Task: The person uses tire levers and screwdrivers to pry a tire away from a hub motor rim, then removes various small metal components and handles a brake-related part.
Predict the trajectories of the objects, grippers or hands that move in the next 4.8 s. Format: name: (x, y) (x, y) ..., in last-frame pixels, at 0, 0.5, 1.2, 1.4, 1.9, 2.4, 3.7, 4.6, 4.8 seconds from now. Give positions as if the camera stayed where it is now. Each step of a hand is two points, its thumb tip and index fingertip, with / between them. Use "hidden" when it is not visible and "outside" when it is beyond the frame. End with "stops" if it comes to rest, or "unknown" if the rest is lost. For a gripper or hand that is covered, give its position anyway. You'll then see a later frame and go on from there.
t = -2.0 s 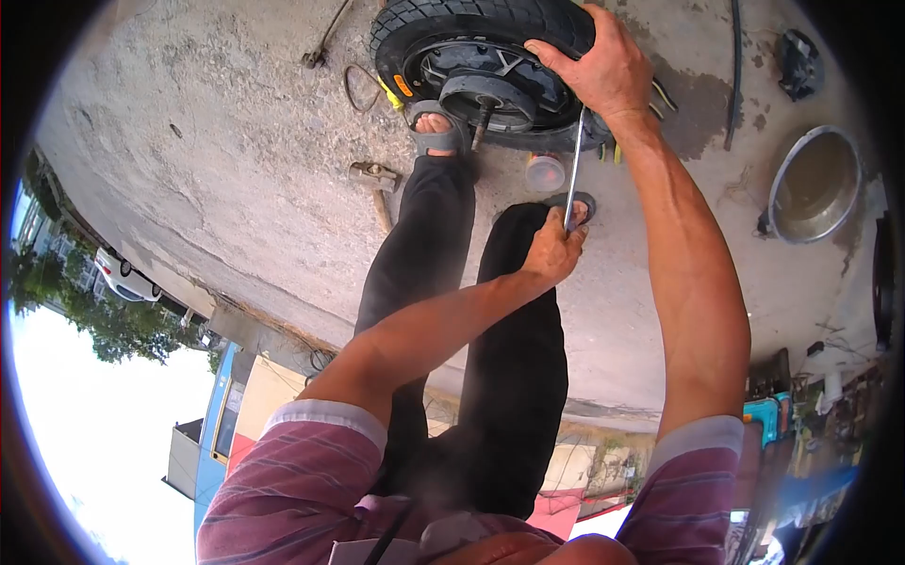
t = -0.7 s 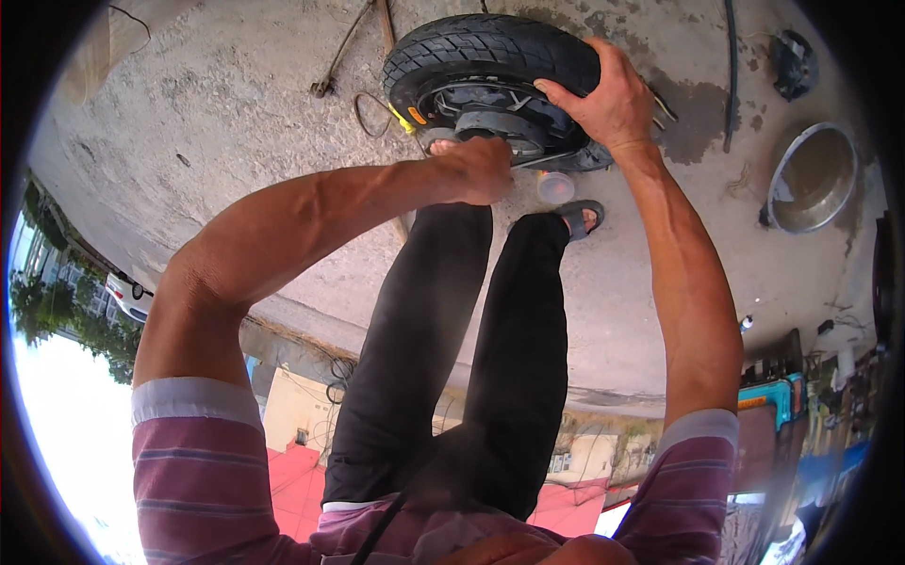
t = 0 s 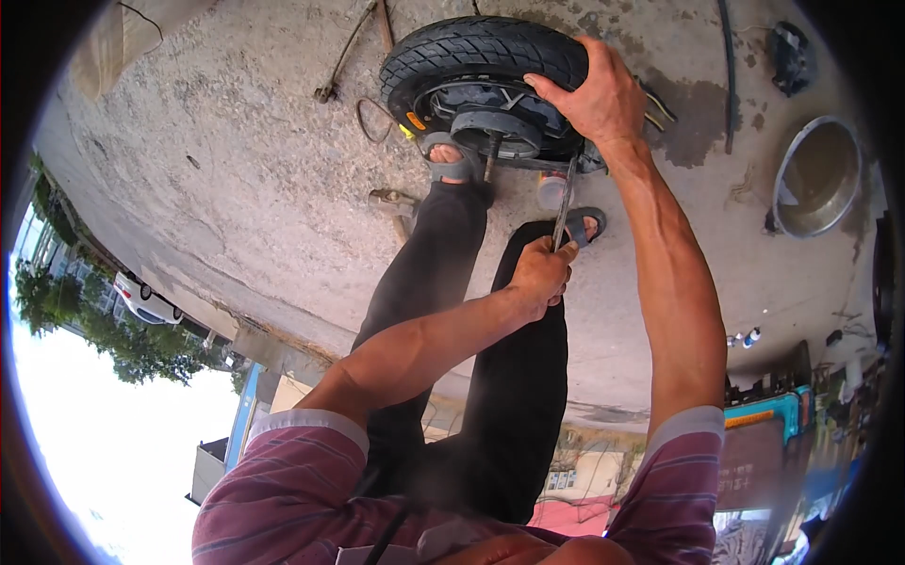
black tire on hub motor wheel: (491, 93) (487, 92) (491, 98) (490, 95) (499, 95) (508, 92) (500, 93) (544, 89) (546, 93)
flat silver tire lever: (563, 215) (574, 210) (608, 219) (603, 217) (592, 213) (576, 216) (499, 179) (539, 133) (539, 132)
left hand: (575, 244)/(566, 257) (594, 243)/(588, 254) (630, 247)/(627, 260) (626, 243)/(625, 255) (615, 244)/(614, 256) (590, 250)/(583, 258) (452, 213)/(462, 188) (510, 118)/(521, 121) (505, 109)/(518, 120)
right hand: (535, 77)/(580, 38) (540, 76)/(584, 36) (545, 81)/(586, 38) (573, 105)/(610, 55) (586, 120)/(625, 91) (644, 108)/(633, 102) (630, 104)/(619, 101) stops

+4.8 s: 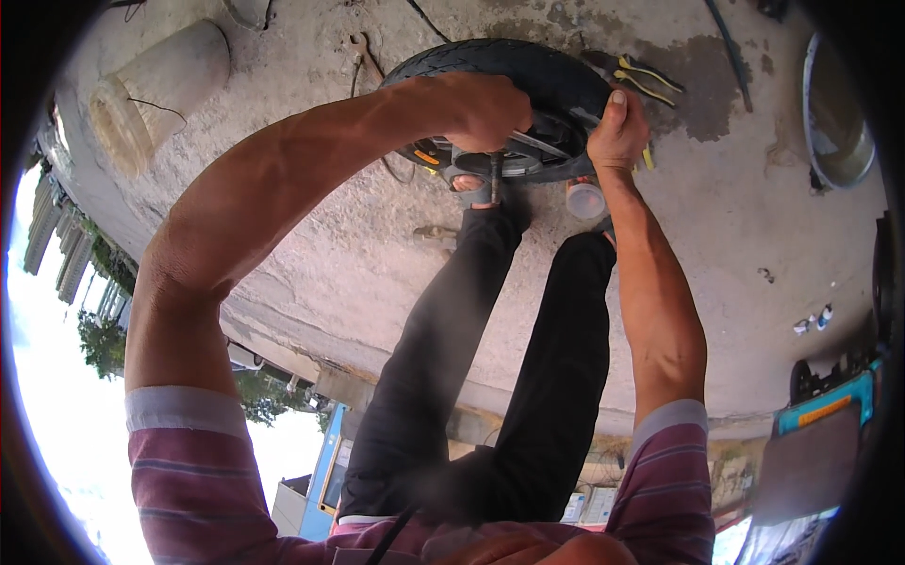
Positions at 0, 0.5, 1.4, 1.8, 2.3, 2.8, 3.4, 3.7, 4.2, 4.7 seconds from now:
black tire on hub motor wheel: (534, 99) (534, 102) (518, 82) (490, 107) (495, 112) (493, 108) (497, 109) (494, 117) (495, 113) (501, 110)
flat silver tire lever: (532, 141) (538, 144) (550, 151) (541, 163) (550, 211) (572, 221) (613, 214) (617, 184) (629, 186) (621, 199)
left hand: (488, 128)/(510, 135) (496, 142)/(518, 137) (509, 146)/(521, 145) (504, 177)/(515, 162) (545, 252)/(537, 253) (586, 257)/(583, 263) (642, 240)/(647, 251) (676, 210)/(681, 217) (683, 205)/(682, 207) (678, 236)/(679, 237)
right hand: (614, 88)/(611, 83) (617, 88)/(612, 83) (612, 85)/(607, 84) (609, 86)/(605, 84) (613, 84)/(607, 85) (614, 84)/(609, 82) (624, 86)/(619, 78) (623, 90)/(617, 84) (594, 139)/(617, 90) (592, 129)/(625, 91)

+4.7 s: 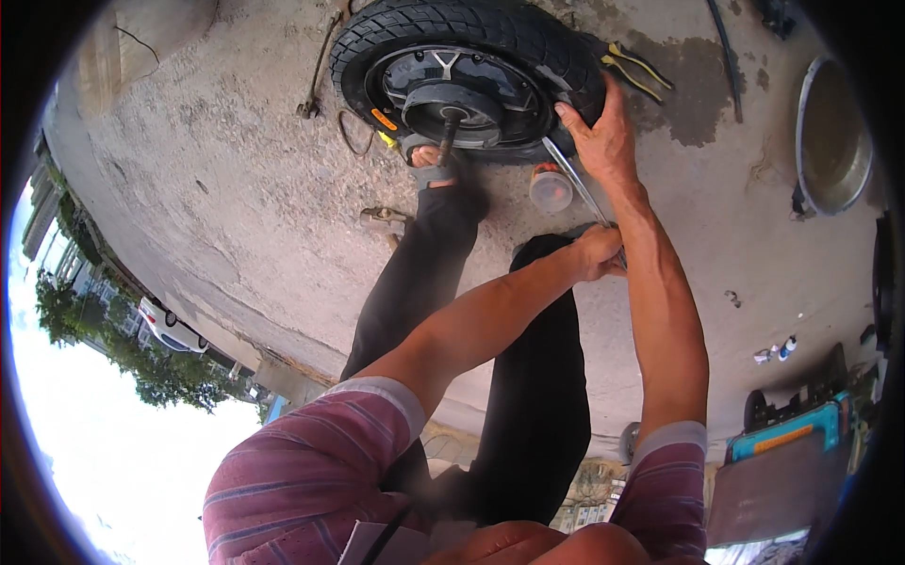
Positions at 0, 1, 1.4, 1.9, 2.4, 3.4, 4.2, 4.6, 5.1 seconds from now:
black tire on hub motor wheel: (461, 76) (450, 82) (443, 77) (443, 79) (445, 75) (486, 69) (464, 71) (462, 71) (494, 67)
flat silver tire lever: (583, 192) (519, 199) (456, 220) (436, 150) (451, 129) (485, 95) (479, 95) (480, 97) (500, 110)
left hand: (644, 235)/(644, 238) (514, 226)/(504, 225) (429, 258)/(437, 233) (387, 172)/(402, 157) (397, 147)/(397, 134) (437, 78)/(439, 76) (441, 80)/(427, 67) (443, 80)/(420, 66) (456, 91)/(450, 90)
right hand: (559, 105)/(600, 70) (546, 103)/(587, 65) (539, 64)/(573, 19) (523, 56)/(565, 18) (524, 62)/(565, 24) (524, 75)/(559, 35) (520, 67)/(558, 27) (514, 64)/(554, 24) (526, 71)/(565, 34)

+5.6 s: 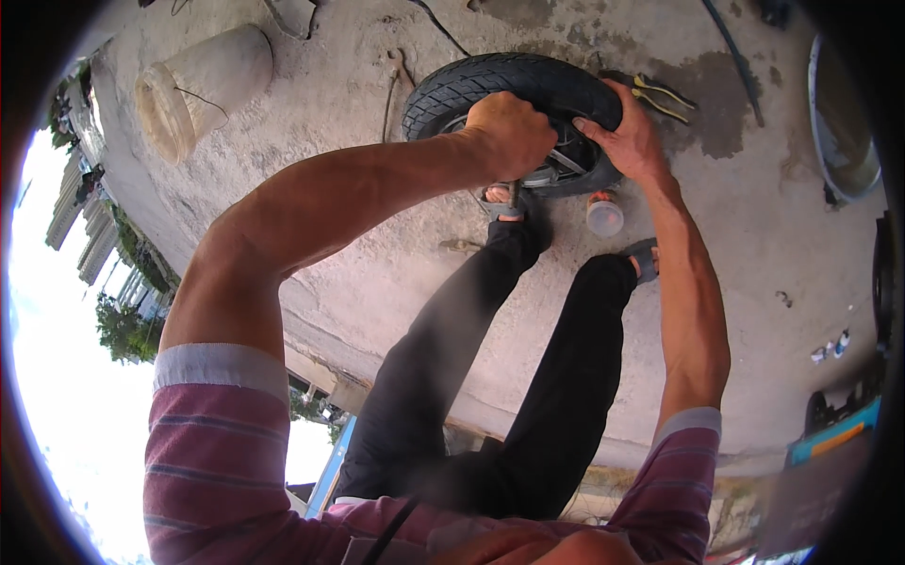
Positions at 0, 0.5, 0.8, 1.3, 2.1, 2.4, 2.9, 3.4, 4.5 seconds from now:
black tire on hub motor wheel: (552, 119) (516, 129) (518, 125) (516, 124) (505, 135) (518, 132) (509, 121) (514, 128) (514, 127)
flat silver tire lever: (563, 160) (561, 195) (571, 226) (581, 229) (591, 207) (599, 206) (594, 203) (611, 244) (623, 204)
left hand: (524, 150)/(518, 148) (539, 216)/(528, 200) (567, 256)/(560, 270) (586, 255)/(584, 275) (610, 232)/(609, 241) (618, 238)/(608, 243) (615, 236)/(608, 240) (648, 279)/(650, 283) (504, 233)/(504, 236)
right hand: (576, 120)/(602, 81) (576, 117)/(602, 79) (576, 116)/(603, 79) (573, 115)/(602, 76) (569, 111)/(598, 72) (610, 150)/(625, 108) (598, 140)/(629, 110) (599, 146)/(631, 110) (648, 215)/(660, 221)

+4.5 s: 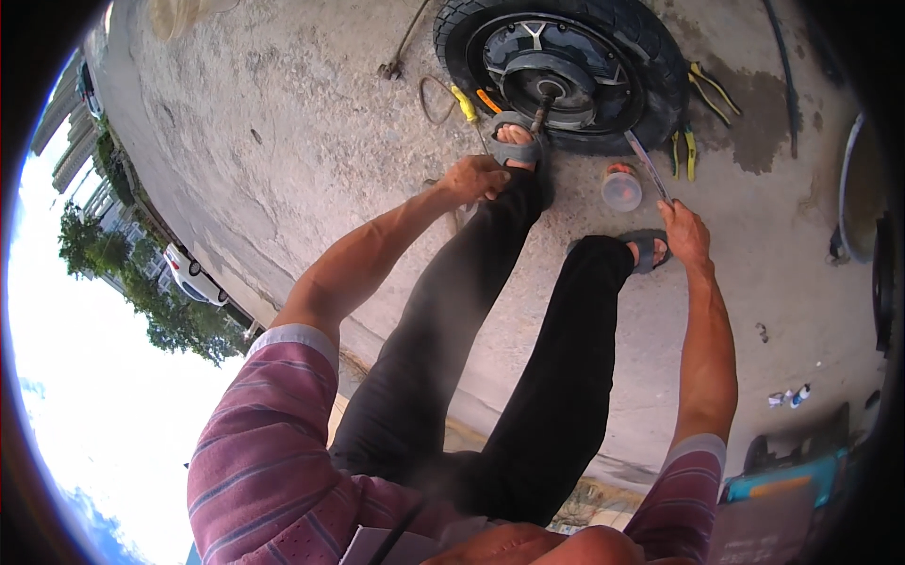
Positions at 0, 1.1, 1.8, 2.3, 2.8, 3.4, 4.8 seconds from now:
long black pry bar: (788, 73) (791, 86) (763, 310) (605, 388) (629, 379) (614, 323) (624, 334)
left hand: (505, 178)/(502, 183) (425, 208)/(423, 215) (685, 250)/(695, 286) (598, 228)/(617, 257) (617, 206)/(632, 235) (613, 191)/(622, 222) (617, 204)/(623, 228)
right hand: (662, 203)/(670, 214) (785, 139)/(797, 141) (643, 453)/(646, 448) (588, 467)/(559, 467) (614, 458)/(584, 464) (592, 416)/(559, 420) (618, 419)/(589, 419)

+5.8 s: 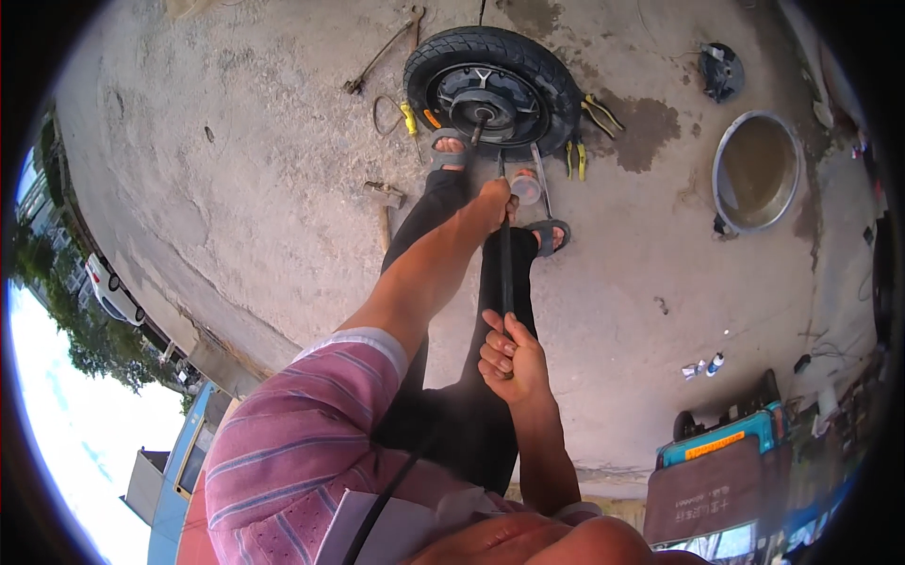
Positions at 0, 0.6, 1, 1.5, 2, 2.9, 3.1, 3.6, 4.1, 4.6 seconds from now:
black tire on hub motor wheel: (488, 96) (488, 96) (500, 95) (495, 92) (516, 85) (518, 73) (517, 71) (519, 72) (509, 84) (517, 79)
flat silver tire lever: (543, 179) (543, 179) (543, 179) (543, 179) (543, 179) (563, 176) (582, 170) (640, 205) (570, 221) (570, 221)
long black pry bar: (506, 251) (601, 306) (654, 253) (638, 213) (637, 195) stops
left hand: (501, 177)/(513, 194) (439, 197)/(444, 211) (433, 57)/(420, 42) (430, 49)/(419, 25) (500, 15)/(470, 2) (508, 6)/outside (510, 6)/outside (513, 7)/outside (520, 3)/outside (522, 1)/outside
right hand: (512, 318)/(488, 320) (586, 383)/(587, 389) (633, 340)/(632, 342) (629, 270)/(630, 273) (567, 188)/(578, 183) (562, 181)/(555, 186) (586, 181)/(585, 190) (637, 226)/(643, 226) (480, 115)/(481, 104) (474, 90)/(473, 82)

